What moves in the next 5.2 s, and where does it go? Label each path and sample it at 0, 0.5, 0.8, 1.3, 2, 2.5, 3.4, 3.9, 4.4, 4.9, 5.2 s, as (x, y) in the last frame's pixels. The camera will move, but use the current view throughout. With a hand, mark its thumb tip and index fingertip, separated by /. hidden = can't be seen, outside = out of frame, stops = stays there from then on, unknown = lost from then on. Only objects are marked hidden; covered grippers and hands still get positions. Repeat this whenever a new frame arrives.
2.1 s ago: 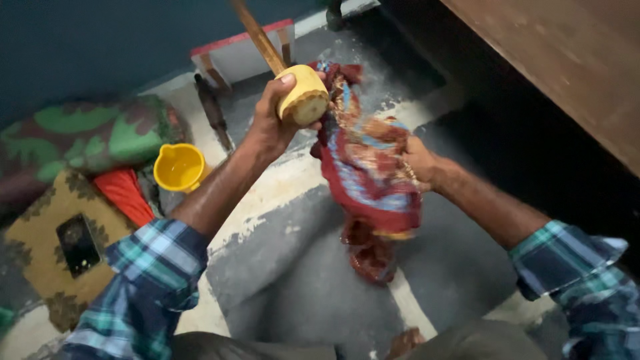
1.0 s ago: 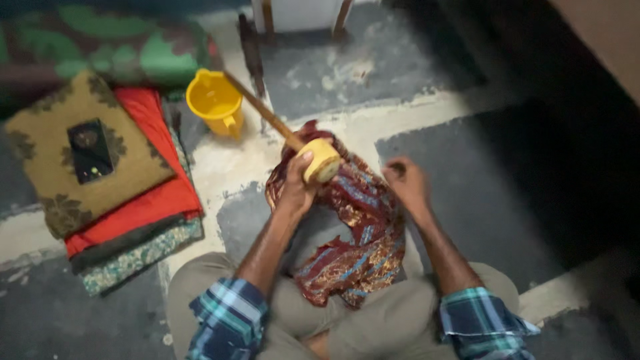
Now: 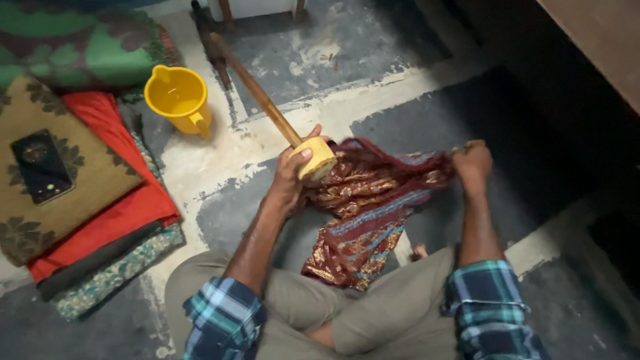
wooden masher with yellow head: (286, 128) (301, 134) (328, 139) (319, 132) (310, 133) (329, 129) (372, 143) (387, 151) (372, 150) (373, 159) (345, 150)
maroon patterned cloth: (368, 205) (366, 215) (361, 214) (375, 212) (397, 196) (378, 201) (359, 219) (352, 211) (371, 198) (352, 214) (395, 187)
left hand: (311, 153)/(322, 134) (324, 163)/(337, 147) (341, 180)/(357, 167) (321, 177)/(345, 166) (334, 189)/(350, 161) (355, 199)/(327, 159) (343, 175)/(308, 146) (341, 176)/(314, 154) (333, 174)/(306, 145) (333, 173)/(311, 153) (280, 158)/(274, 149)
right hand: (462, 142)/(468, 142) (371, 192)/(381, 188) (382, 157)/(382, 157) (384, 197)/(374, 180) (417, 156)/(398, 139) (399, 145)/(387, 153) (362, 164)/(354, 160) (348, 188)/(347, 152) (385, 139)/(390, 129) (352, 157)/(357, 155) (440, 136)/(445, 113)

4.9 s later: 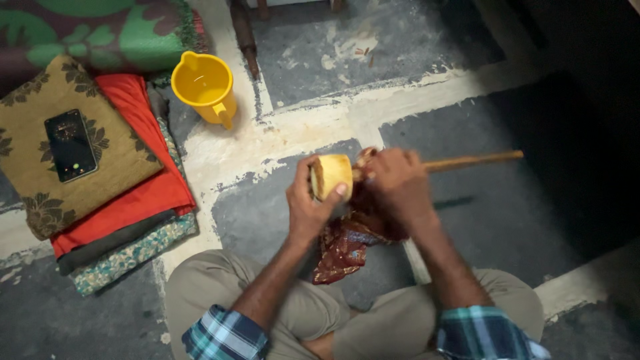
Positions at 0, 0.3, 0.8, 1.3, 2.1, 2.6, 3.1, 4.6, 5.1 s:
wooden masher with yellow head: (388, 170) (359, 157) (340, 110) (356, 120) (327, 117) (309, 126) (300, 122) (284, 117) (284, 117)
maroon patterned cloth: (360, 225) (411, 200) (405, 204) (374, 218) (373, 207) (379, 207) (377, 205) (377, 214) (360, 218)
left hand: (342, 182)/(323, 157) (289, 161)/(285, 149) (273, 160)/(296, 150) (314, 174)/(324, 152) (313, 176)/(305, 159) (305, 171)/(285, 166) (299, 164)/(278, 160) (338, 185)/(371, 188) (336, 207)/(344, 194)
right hand: (367, 164)/(373, 163) (468, 149)/(477, 124) (421, 191)/(413, 182) (387, 183)/(379, 181) (399, 175)/(406, 175) (408, 171)/(404, 177) (407, 170)/(401, 178) (414, 164)/(394, 161) (422, 151)/(402, 151)

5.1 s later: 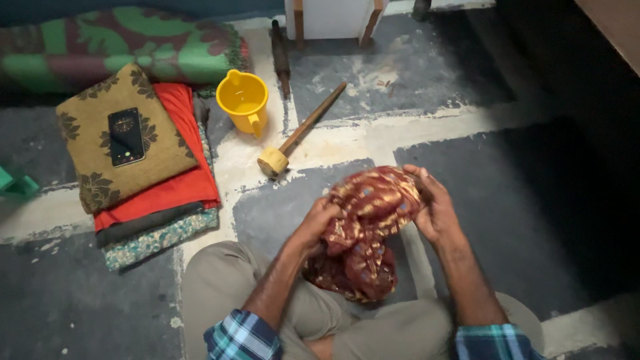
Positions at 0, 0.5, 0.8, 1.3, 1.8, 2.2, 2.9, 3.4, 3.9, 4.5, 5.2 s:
maroon patterned cloth: (364, 228) (354, 229) (339, 224) (327, 220) (326, 224) (324, 213) (352, 228) (340, 226) (321, 219) (312, 214) (353, 229)
left hand: (343, 215)/(352, 206) (330, 196)/(342, 179) (301, 194)/(306, 181) (299, 201)/(314, 182) (300, 205)/(317, 186) (293, 192)/(308, 173) (340, 205)/(337, 188) (317, 194)/(314, 179) (296, 189)/(293, 174) (293, 183)/(292, 170) (343, 207)/(344, 191)
right hand: (425, 174)/(408, 172) (389, 192)/(384, 183) (385, 171)/(385, 164) (249, 99)/(242, 94) (244, 96)/(233, 92) (278, 100)/(274, 96) (407, 206)/(414, 206) (368, 210)/(368, 176) (260, 90)/(252, 77) (239, 101)/(236, 91) (385, 166)/(395, 161)

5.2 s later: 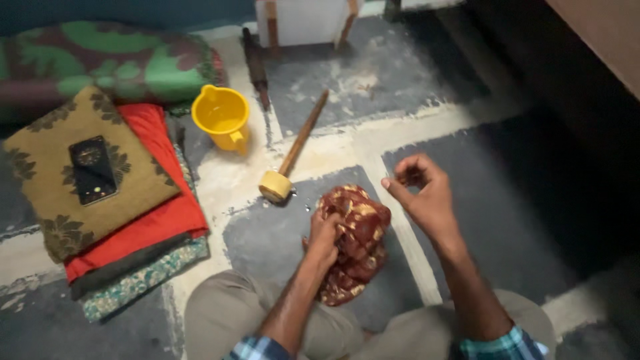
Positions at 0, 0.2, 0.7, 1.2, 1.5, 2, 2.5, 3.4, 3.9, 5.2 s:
wooden masher with yellow head: (298, 147) (298, 147) (298, 147) (298, 147) (298, 147) (298, 147) (298, 147) (301, 145) (403, 163) (409, 184)
maroon patterned cloth: (354, 240) (351, 240) (357, 241) (358, 243) (363, 239) (375, 239) (356, 250) (371, 244) (451, 214) (438, 233)
left hand: (341, 218)/(340, 201) (339, 216)/(336, 200) (338, 212)/(328, 187) (342, 217)/(333, 192) (341, 214)/(342, 189) (334, 200)/(328, 193) (358, 215)/(354, 205) (299, 187)/(268, 171) (367, 230)/(342, 187) (366, 239)/(348, 193)
right hand: (386, 177)/(396, 172) (429, 194)/(446, 197) (398, 215)/(401, 209) (396, 211)/(398, 198) (394, 214)/(394, 198) (411, 194)/(408, 195) (362, 244)/(361, 189) (392, 213)/(400, 182) (493, 187)/(549, 154) (379, 210)/(374, 193)

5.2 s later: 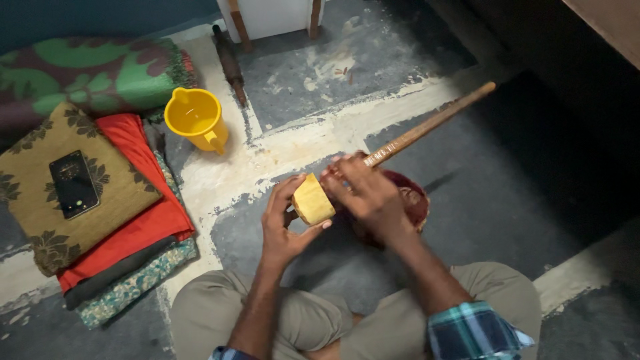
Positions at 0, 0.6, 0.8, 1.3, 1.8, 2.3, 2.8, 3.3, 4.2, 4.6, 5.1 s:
wooden masher with yellow head: (375, 160) (380, 164) (383, 167) (357, 172) (349, 177) (352, 171) (354, 171) (352, 158) (344, 164) stops
maroon patterned cloth: (398, 205) (410, 203) (403, 209) (387, 201) (371, 201) (381, 207) (361, 222) (368, 216) (359, 202) (369, 203) (381, 208)
left hand: (330, 220)/(304, 176) (326, 224)/(304, 179) (322, 226)/(303, 179) (269, 199)/(269, 165) (281, 193)/(290, 189) (284, 193)/(286, 191) (280, 205)/(288, 196) (287, 197)/(294, 191) (288, 196)/(287, 186) (285, 194)/(286, 189) (277, 193)/(288, 190)
right hand: (339, 190)/(330, 173) (349, 184)/(338, 172) (350, 196)/(344, 179) (391, 158)/(381, 148) (377, 162)/(371, 150) (325, 198)/(311, 183) (358, 176)/(354, 156) (322, 215)/(301, 192) (374, 175)/(371, 137) (332, 198)/(311, 187) (330, 198)/(316, 178)

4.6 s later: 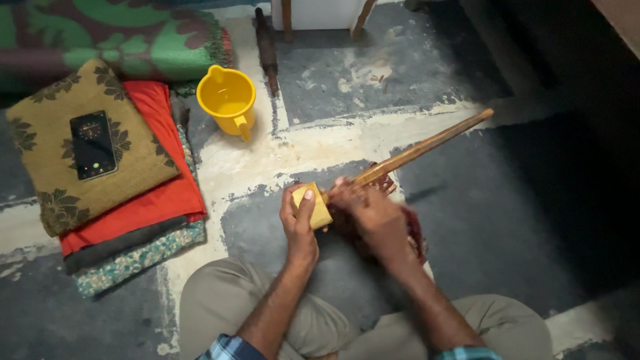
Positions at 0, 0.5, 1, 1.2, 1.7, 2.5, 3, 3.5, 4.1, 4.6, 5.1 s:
wooden masher with yellow head: (374, 174) (375, 175) (378, 179) (377, 175) (376, 179) (375, 176) (369, 181) (368, 181) (363, 190) (358, 195) (361, 200)
maroon patterned cloth: (392, 218) (402, 224) (398, 221) (401, 222) (396, 219) (383, 227) (421, 238) (464, 220) (444, 219) (487, 213) (445, 196)
left hand: (308, 194)/(308, 188) (299, 192)/(309, 190) (322, 192)/(315, 187) (314, 192)/(310, 185) (317, 194)/(310, 186) (301, 194)/(301, 181) (297, 199)/(298, 176) (290, 197)/(298, 175) (278, 202)/(292, 177) (270, 199)/(286, 177) (269, 201)/(285, 180)
right hand: (354, 206)/(337, 192) (351, 206)/(342, 184) (347, 212)/(334, 189) (362, 194)/(357, 173) (348, 210)/(332, 189) (370, 196)/(361, 179) (435, 186)/(446, 162) (517, 173)/(550, 141) (444, 195)/(463, 177) (513, 199)/(558, 178) (445, 203)/(472, 187)

